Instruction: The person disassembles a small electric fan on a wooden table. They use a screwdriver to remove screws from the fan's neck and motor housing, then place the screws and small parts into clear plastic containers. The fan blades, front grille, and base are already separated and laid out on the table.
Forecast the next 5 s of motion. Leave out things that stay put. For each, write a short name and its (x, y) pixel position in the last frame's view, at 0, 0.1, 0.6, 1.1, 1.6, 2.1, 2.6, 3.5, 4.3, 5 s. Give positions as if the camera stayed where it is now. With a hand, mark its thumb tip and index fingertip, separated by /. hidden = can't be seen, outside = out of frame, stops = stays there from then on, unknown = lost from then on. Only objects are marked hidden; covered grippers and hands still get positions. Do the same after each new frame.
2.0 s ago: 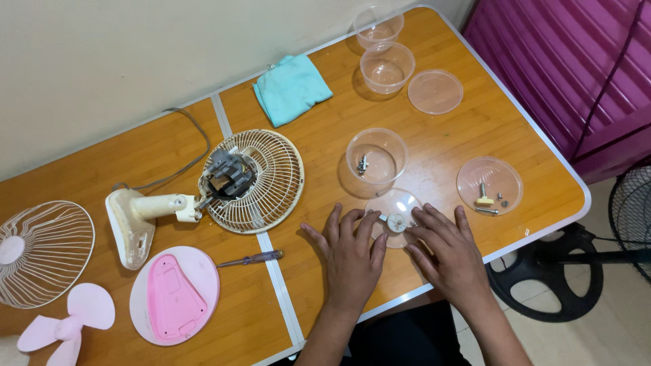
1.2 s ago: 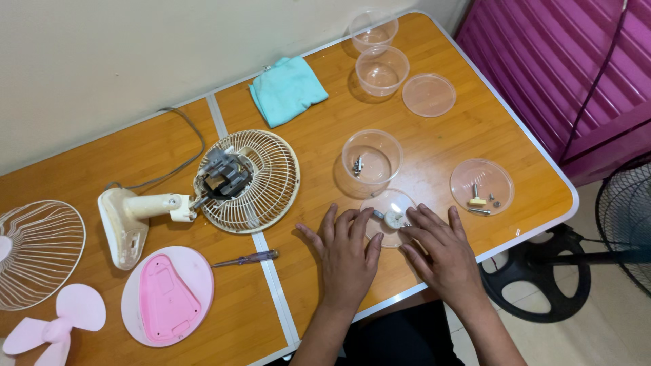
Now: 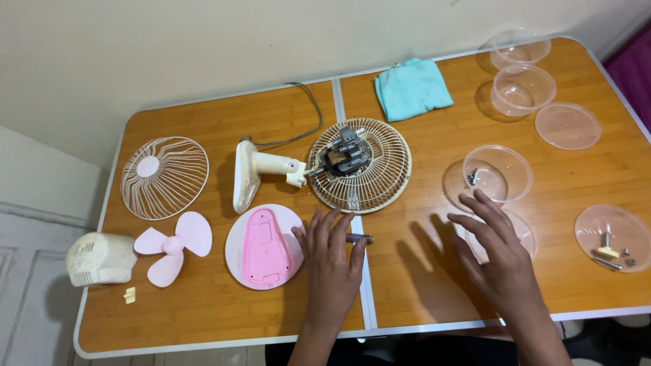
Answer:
cream fan body with motor and rear grille: (344, 160) (344, 160) (344, 160) (341, 154) (354, 145) (356, 159) (353, 167) (352, 162) (346, 155) (346, 155)
purple-handled screwdriver: (348, 238) (348, 238) (348, 238) (348, 238) (348, 238) (348, 238) (348, 238) (348, 238) (348, 238) (335, 233)
left hand: (364, 241)/(350, 216) (358, 230)/(339, 203) (357, 197)/(326, 168) (350, 181)/(324, 155) (354, 151)/(341, 130) (360, 162)/(354, 141) (354, 179)/(344, 155) (350, 187)/(342, 149) (335, 220)/(328, 189) (350, 272)/(351, 248)
right hand: (456, 242)/(453, 217) (430, 222)/(426, 196) (357, 159)/(353, 114) (346, 160)/(340, 123) (354, 154)/(360, 122) (368, 177)/(371, 138) (371, 191)/(373, 156) (368, 192)/(373, 157) (379, 218)/(372, 192) (360, 254)/(360, 233)

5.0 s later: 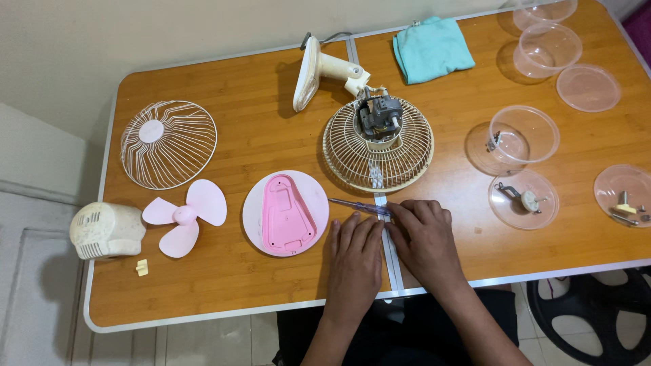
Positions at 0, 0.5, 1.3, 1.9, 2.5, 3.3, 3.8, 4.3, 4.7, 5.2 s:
purple-handled screwdriver: (361, 206) (365, 206) (419, 178) (419, 159) (417, 158) (415, 161) (415, 160) (415, 158) (420, 156) (422, 153)
left hand: (379, 246)/(379, 222) (382, 246)/(377, 217) (407, 210)/(428, 183) (412, 190)/(425, 163) (409, 188)/(420, 156) (408, 186)/(419, 155) (409, 186)/(420, 155) (415, 189)/(421, 154) (419, 193)/(423, 151) (422, 196)/(425, 148)
right hand: (389, 228)/(390, 205) (394, 229)/(396, 213) (420, 227)/(436, 214) (421, 200)/(429, 190) (416, 199)/(427, 195) (415, 202)/(425, 196) (415, 201)/(425, 195) (419, 199)/(430, 190) (425, 198)/(436, 186) (429, 196)/(440, 184)

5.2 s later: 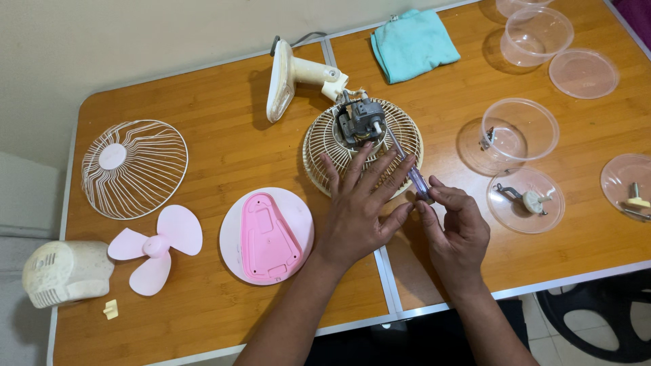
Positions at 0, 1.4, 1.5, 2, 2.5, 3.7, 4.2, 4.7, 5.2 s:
left hand: (413, 208)/(413, 158) (410, 203)/(411, 161) (409, 202)/(409, 161) (407, 202)/(408, 161) (401, 202)/(413, 160) (387, 204)/(408, 162) (377, 200)/(410, 160) stops
right hand: (421, 207)/(432, 194) (416, 210)/(426, 198) (412, 214)/(422, 201) (414, 212)/(422, 199) (420, 212)/(434, 191) (413, 205)/(423, 201) (418, 206)/(428, 191) (417, 198)/(421, 181) (416, 200)/(419, 183)

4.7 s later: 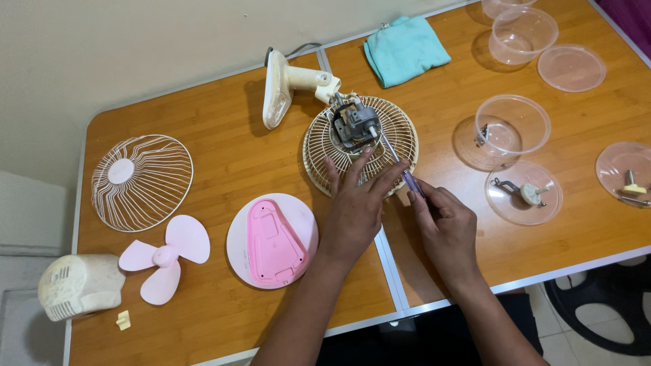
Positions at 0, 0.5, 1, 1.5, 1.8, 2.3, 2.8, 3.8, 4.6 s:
left hand: (377, 197)/(407, 158) (375, 197)/(407, 161) (380, 192)/(400, 157) (385, 195)/(398, 159) (388, 195)/(394, 162) (394, 195)/(410, 161) stops
right hand: (413, 194)/(415, 178) (411, 196)/(413, 180) (405, 199)/(414, 175) (414, 198)/(419, 173) (409, 201)/(418, 189) (409, 201)/(414, 194) (408, 203)/(413, 193) (410, 200)/(414, 190) (412, 199)/(418, 188)

